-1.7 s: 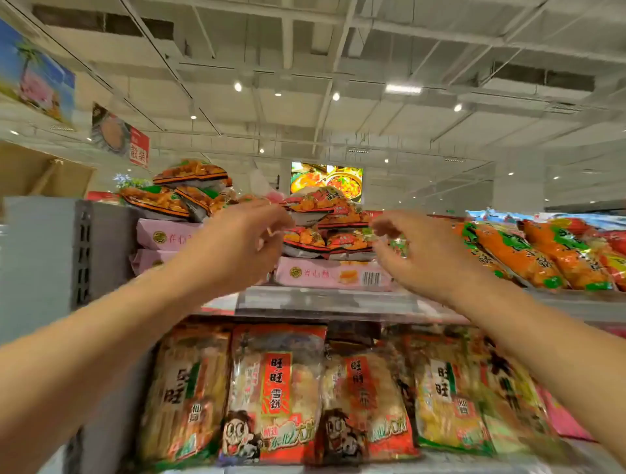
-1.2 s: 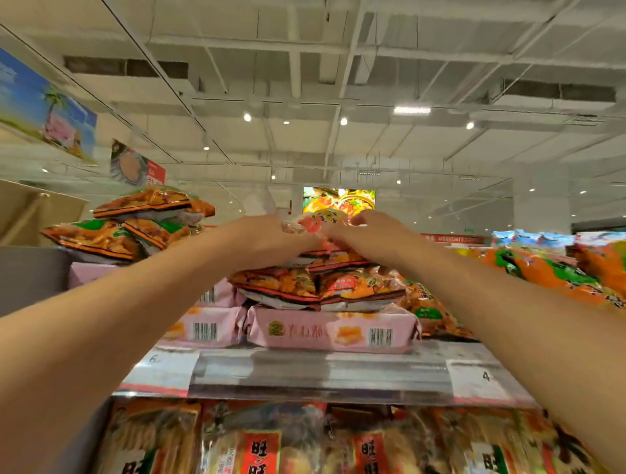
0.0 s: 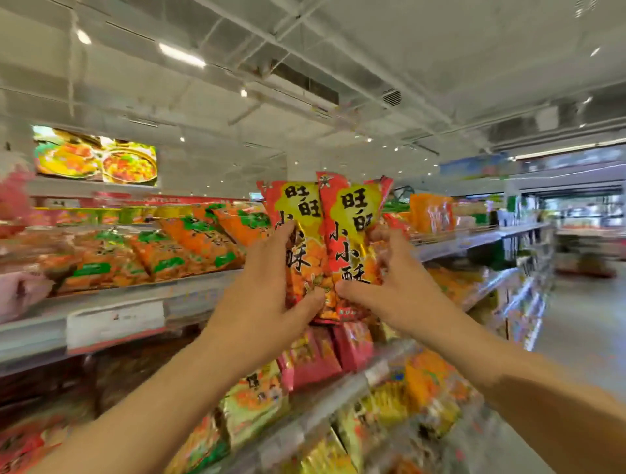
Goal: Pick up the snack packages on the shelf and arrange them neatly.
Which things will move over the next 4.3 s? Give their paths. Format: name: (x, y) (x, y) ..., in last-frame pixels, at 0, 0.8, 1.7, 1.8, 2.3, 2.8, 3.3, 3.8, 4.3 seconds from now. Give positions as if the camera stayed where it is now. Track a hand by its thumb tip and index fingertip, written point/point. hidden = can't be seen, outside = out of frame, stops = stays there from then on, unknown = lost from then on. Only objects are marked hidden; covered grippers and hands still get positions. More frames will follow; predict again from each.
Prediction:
red and yellow snack bag: (296, 244) (445, 261) (391, 216) (389, 217) (396, 222) (389, 225) stops
red and yellow snack bag: (352, 244) (489, 269) (408, 207) (399, 213) (399, 222) stops
left hand: (328, 288)/(297, 216) (460, 280)/(432, 238) (402, 228)/(383, 202) (401, 229)/(382, 205) (409, 228)/(393, 209) (403, 231)/(388, 212) (388, 267)/(365, 258) outside/(270, 444) (18, 423)/outside
right hand: (332, 285)/(364, 236) (493, 279)/(495, 261) (411, 213)/(414, 206) (406, 219)/(407, 212) (411, 225)/(404, 212) (409, 226)/(402, 213) (415, 259)/(402, 251) (261, 313)/(235, 264) (142, 316)/(121, 265)

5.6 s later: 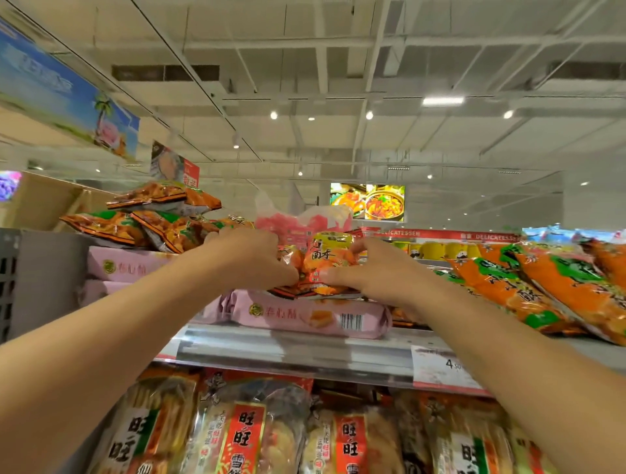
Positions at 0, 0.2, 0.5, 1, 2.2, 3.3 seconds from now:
red and yellow snack bag: (285, 266) (290, 243) (417, 254) outside outside outside
red and yellow snack bag: (329, 260) (345, 248) (484, 251) outside outside outside
left hand: (295, 268)/(269, 264) (309, 243)/(284, 238) (442, 277)/(403, 243) outside outside outside
right hand: (317, 272)/(342, 255) (340, 272)/(358, 219) (474, 303)/(497, 243) outside outside outside

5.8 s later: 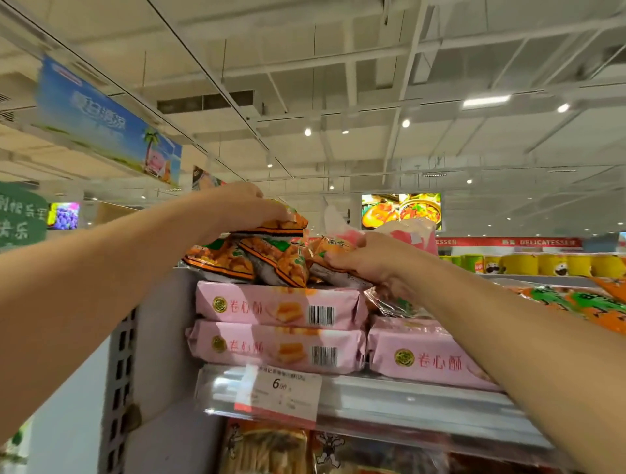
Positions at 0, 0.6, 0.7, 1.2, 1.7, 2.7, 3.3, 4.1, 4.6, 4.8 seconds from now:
orange and green snack bag: (269, 220) (368, 186) (410, 193) outside outside outside outside stops
orange and green snack bag: (333, 259) (434, 215) (483, 227) outside outside outside outside stops
left hand: (289, 212)/(265, 210) (394, 237)/(359, 157) (443, 255)/(402, 169) outside outside outside outside (341, 448)/(340, 385) (252, 264)/(261, 238) (249, 243)/(223, 215)
right hand: (319, 257)/(339, 251) (428, 259)/(457, 221) (481, 275)/(511, 236) outside outside outside outside (418, 398)/(405, 322) (319, 286)/(328, 263) (286, 233)/(307, 247)

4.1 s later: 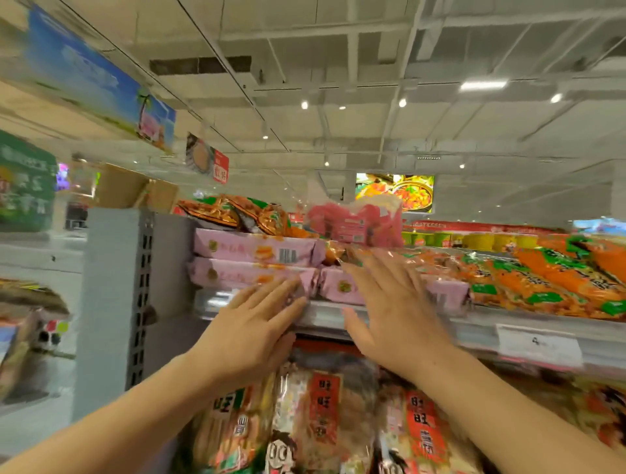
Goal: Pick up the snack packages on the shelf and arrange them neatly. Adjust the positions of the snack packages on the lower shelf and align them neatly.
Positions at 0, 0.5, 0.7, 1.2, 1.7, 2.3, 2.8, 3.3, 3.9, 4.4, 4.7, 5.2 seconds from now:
orange and green snack bag: (209, 212) (223, 218) (226, 220) (231, 206) (317, 186) (527, 236) (489, 257) (502, 276) (506, 274) (487, 258) stops
orange and green snack bag: (262, 216) (262, 216) (263, 217) (268, 205) (352, 180) outside outside (623, 274) (620, 276) (605, 270) stops
left hand: (290, 338)/(295, 305) (235, 214)/(243, 196) (235, 201)/(215, 179) (234, 209)/(222, 192) (316, 212)/(290, 178) (620, 286)/(573, 223) (604, 279)/(568, 246) outside/(573, 249) outside/(625, 283) (622, 371)/(596, 327) (611, 403)/(600, 348) outside
right hand: (341, 305)/(342, 260) (284, 233)/(294, 219) (264, 194)/(281, 208) (256, 197)/(275, 200) (330, 216)/(362, 177) outside outside outside outside outside outside outside

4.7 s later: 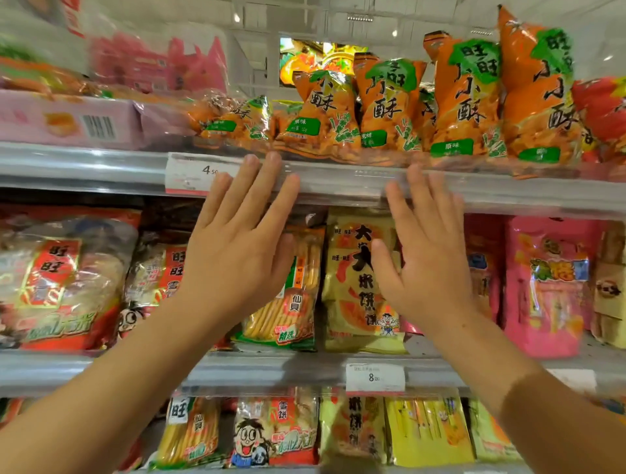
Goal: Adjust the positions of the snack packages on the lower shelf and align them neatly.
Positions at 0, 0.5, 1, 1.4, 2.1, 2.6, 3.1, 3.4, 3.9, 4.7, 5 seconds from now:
large red rice cracker bag: (54, 276) (54, 276) (54, 276) (64, 279) (63, 267) outside outside outside (270, 278) (287, 273) (293, 273)
yellow rice stick cracker bag: (286, 288) (286, 288) (286, 288) (286, 288) (290, 280) (134, 255) (66, 280) (56, 281) (39, 283) stops
left hand: (284, 230)/(284, 176) (119, 397)/(127, 349) (82, 427)/(114, 368) (16, 312)/outside (30, 301)/outside outside outside outside (161, 342)/(169, 285) (174, 333)/(183, 304) (110, 400)/(120, 360)
right hand: (380, 236)/(392, 181) (184, 382)/(188, 334) (133, 387)/(152, 342) (200, 329)/(218, 296) (280, 317)/(318, 301) (126, 289)/(156, 273) (56, 316)/(64, 312) outside (271, 312)/(299, 285) (280, 312)/(301, 284) (185, 395)/(192, 356)

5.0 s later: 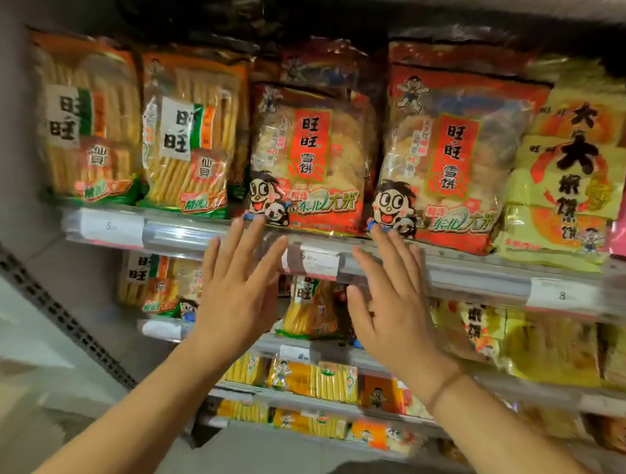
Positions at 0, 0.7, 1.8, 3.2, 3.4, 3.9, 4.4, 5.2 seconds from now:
red rice cracker bag: (213, 295) (213, 295) (224, 293) (143, 366) (181, 376) (293, 363) (308, 307) (302, 302)
small yellow rice stick cracker bag: (308, 305) (308, 305) (311, 308) (212, 289) stops
left hand: (273, 273)/(280, 236) (197, 359)/(205, 320) (205, 307)/(189, 299) (99, 417)/(77, 412) (134, 424)/(122, 413) (254, 398)/(246, 382) (289, 321)/(267, 289) (312, 338)/(291, 300)
right hand: (353, 280)/(355, 243) (337, 315)/(351, 262) (304, 315)/(333, 303) (229, 296)/(230, 294) (257, 344)/(251, 328) (313, 419)/(331, 391) (332, 338)/(351, 303) (365, 375)/(367, 350)

